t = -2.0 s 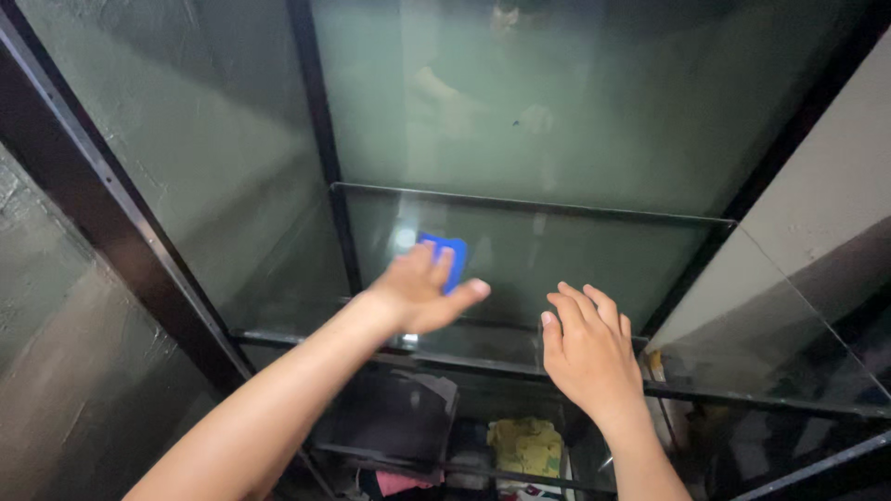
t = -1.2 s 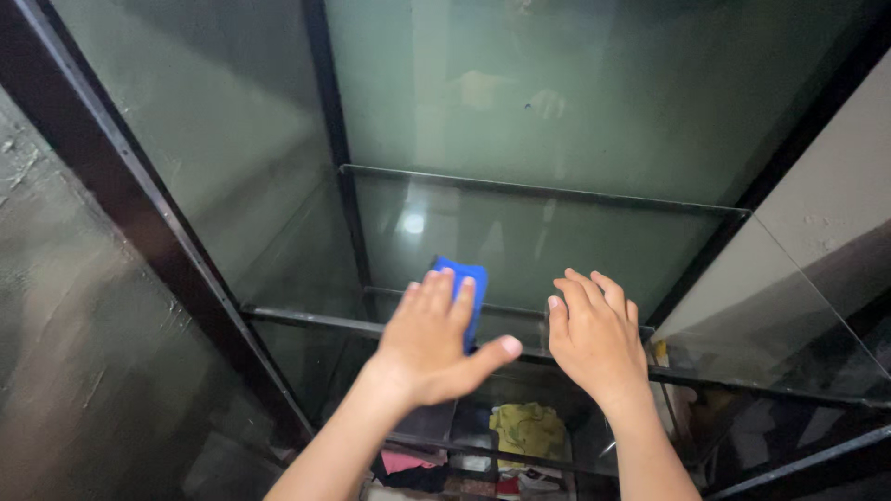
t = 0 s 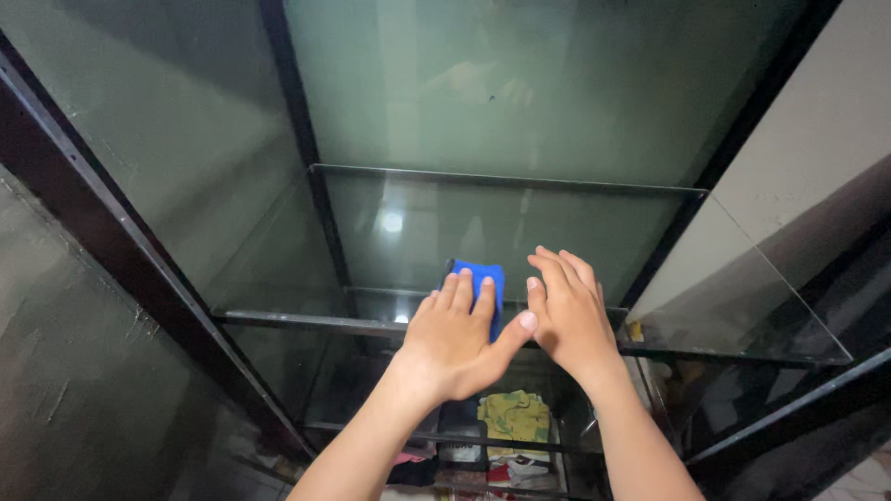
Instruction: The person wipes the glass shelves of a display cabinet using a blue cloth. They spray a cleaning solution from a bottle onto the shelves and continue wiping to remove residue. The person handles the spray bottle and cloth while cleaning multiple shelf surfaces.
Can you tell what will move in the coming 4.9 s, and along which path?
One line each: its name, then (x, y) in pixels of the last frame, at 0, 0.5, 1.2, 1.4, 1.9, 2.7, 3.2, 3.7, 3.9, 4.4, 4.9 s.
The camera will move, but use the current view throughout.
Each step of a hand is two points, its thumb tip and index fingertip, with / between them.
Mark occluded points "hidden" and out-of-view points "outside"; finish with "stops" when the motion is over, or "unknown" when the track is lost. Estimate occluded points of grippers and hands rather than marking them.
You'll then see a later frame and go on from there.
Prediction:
blue cloth: (476, 289) (477, 283) (608, 225) (490, 245) (579, 199) (507, 182) (641, 215) (465, 264) (565, 275) (504, 272) (655, 254)
left hand: (523, 322)/(477, 276) (422, 282)/(399, 244) (418, 286)/(395, 243) (423, 286)/(398, 239) (424, 289)/(398, 244) stops
right hand: (534, 284)/(535, 260) (437, 324)/(464, 282) (561, 234)/(590, 211) (467, 284)/(481, 242) (542, 208)/(561, 191) (477, 194)/(496, 174) (590, 217)/(621, 206) (445, 307)/(457, 265) (547, 302)/(561, 270) (474, 310)/(497, 263) (601, 257)/(636, 237)

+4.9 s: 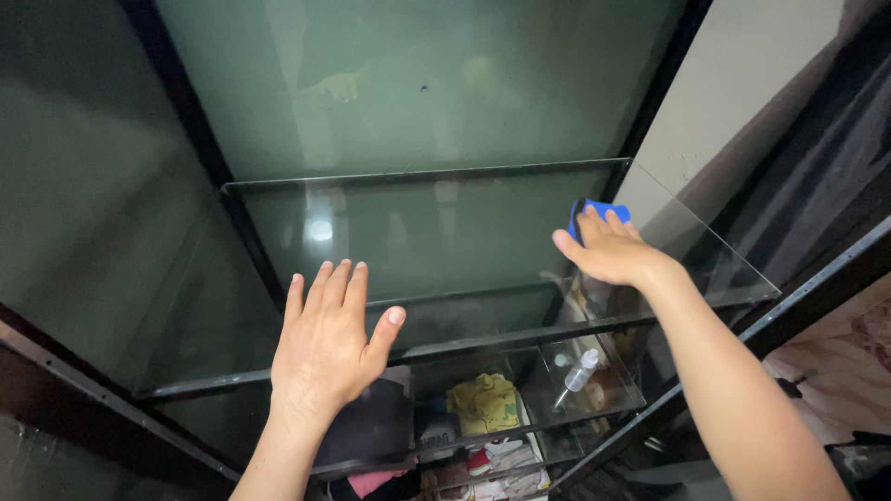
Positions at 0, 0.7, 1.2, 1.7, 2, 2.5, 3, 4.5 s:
blue cloth: (600, 223) (602, 262) (519, 273) (597, 228) (569, 273) (604, 249) (710, 256) (578, 164)
left hand: (397, 310)/(352, 265) (395, 311)/(352, 264) (396, 315)/(349, 266) (528, 337)/(482, 277) (538, 314)/(496, 266) (532, 309)/(491, 265) (526, 311)/(486, 266) (425, 270)/(375, 240)
right hand: (553, 235)/(578, 209) (590, 265)/(588, 246) (512, 301)/(514, 266) (569, 236)/(584, 223) (566, 304)/(560, 269) (577, 265)/(584, 244) (678, 241)/(684, 238) (531, 176)/(556, 157)

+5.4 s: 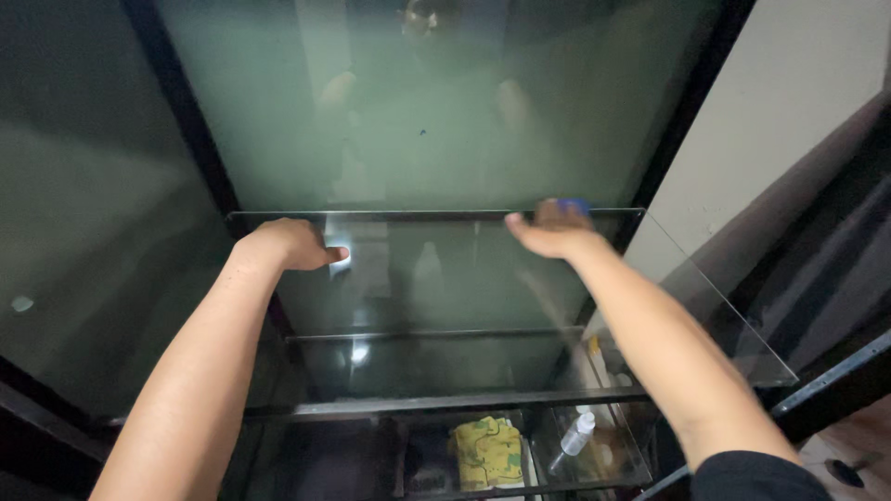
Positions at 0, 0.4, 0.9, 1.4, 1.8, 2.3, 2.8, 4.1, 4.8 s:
blue cloth: (568, 210) (426, 243) (654, 241) (443, 273) (661, 253) (484, 278) (651, 262) (448, 280) (488, 266)
left hand: (346, 254)/(313, 253) (334, 256)/(323, 248) (336, 253)/(328, 245) (333, 258)/(324, 251) (334, 256)/(329, 246) (337, 255)/(334, 246) (344, 255)/(335, 246) (341, 250)/(321, 232) (309, 427)/(247, 329)
right hand: (509, 219)/(545, 201) (393, 280)/(399, 247) (593, 243)/(617, 228) (419, 316)/(419, 281) (606, 257)/(627, 243) (460, 317)/(463, 281) (600, 262)/(648, 246) (402, 320)/(441, 263) (417, 284)/(475, 251)

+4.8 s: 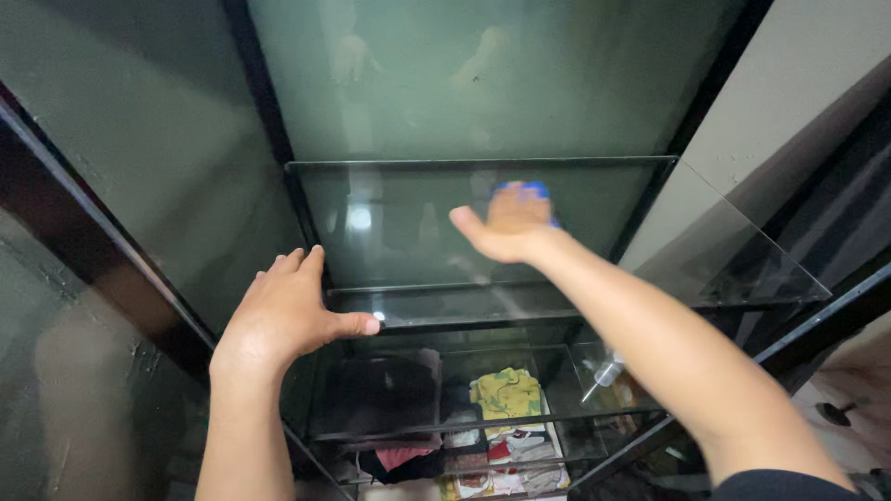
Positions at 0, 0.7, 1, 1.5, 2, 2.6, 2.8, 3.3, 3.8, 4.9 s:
blue cloth: (525, 202) (500, 186) (359, 250) (362, 178) (299, 258) (289, 210) (264, 278) (279, 166) (272, 299) (468, 296)
left hand: (374, 335)/(310, 252) (377, 350)/(304, 242) (371, 353)/(299, 247) (360, 345)/(290, 257) (328, 332)/(266, 282) (282, 362)/(260, 343) (281, 366)/(258, 346) (179, 357)/(156, 342) (191, 357)/(174, 343) (312, 354)/(284, 329)
right hand: (458, 217)/(511, 189) (475, 206)/(487, 175) (373, 292)/(355, 267) (362, 192)/(359, 182) (324, 284)/(302, 262) (289, 242)/(274, 215) (285, 313)/(259, 291) (263, 192)/(267, 170) (283, 346)/(260, 314) (431, 377)/(452, 295)

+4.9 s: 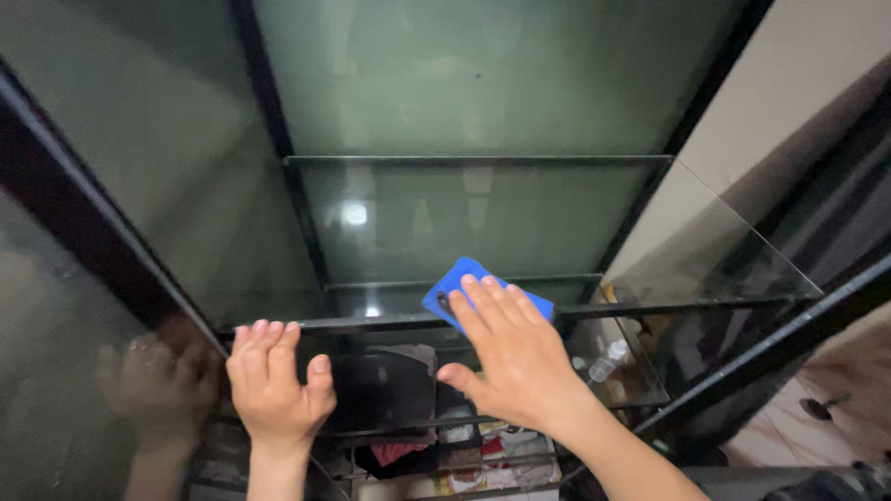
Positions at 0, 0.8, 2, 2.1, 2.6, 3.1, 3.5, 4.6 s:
blue cloth: (476, 295) (708, 274) (628, 374) (578, 407) (452, 413) (466, 421) (457, 427) (489, 429)
small clear spray bottle: (606, 363) (606, 363) (606, 363) (606, 363) (606, 363) (593, 360) (530, 376) (601, 362)
left hand: (321, 351)/(292, 326) (428, 356)/(391, 316) (494, 412)/(485, 395) (497, 410)/(504, 399) (441, 400)/(441, 411) (452, 405)/(455, 417) (443, 412)/(447, 423) (477, 410)/(478, 422)
right hand: (440, 374)/(460, 293) (693, 297)/(701, 276) (635, 364)/(636, 350) (591, 386)/(587, 373) (567, 387)/(590, 386) (586, 360)/(620, 342) (519, 385)/(527, 351) (583, 363)/(602, 336)

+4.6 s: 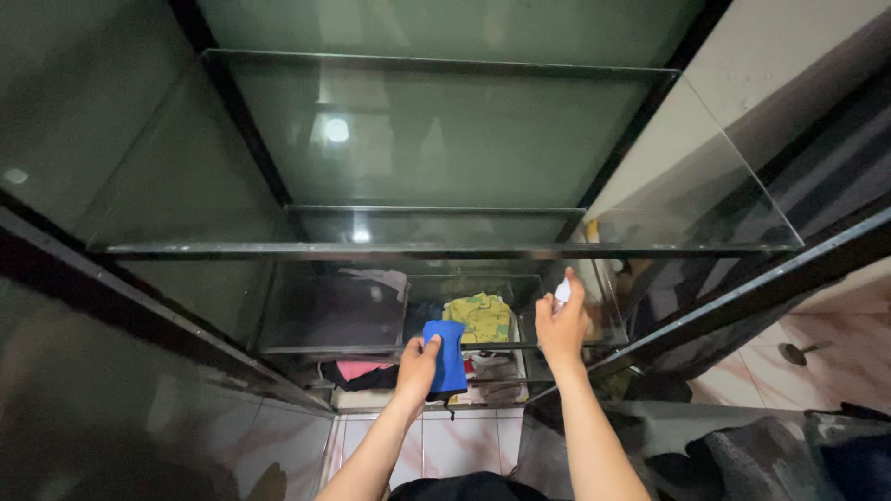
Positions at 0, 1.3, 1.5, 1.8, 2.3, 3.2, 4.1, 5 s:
blue cloth: (444, 356) (459, 321) (439, 321) stops
small clear spray bottle: (561, 299) (650, 317) (624, 309) (560, 302) (455, 303) (313, 324) (464, 290) (614, 299)
left hand: (436, 337)/(437, 348) (454, 304)/(447, 311) (434, 303)/(409, 299) (482, 323)/(478, 311) (456, 330)/(457, 315) (373, 330)/(370, 310) (456, 310)/(462, 295) (546, 329)/(554, 312)
right hand: (547, 297)/(571, 271) (592, 312)/(620, 293) (570, 313)/(596, 289) (524, 307)/(548, 281) (455, 301)/(468, 272) (362, 303)/(363, 269) (458, 282)/(475, 259) (563, 302)/(593, 276)

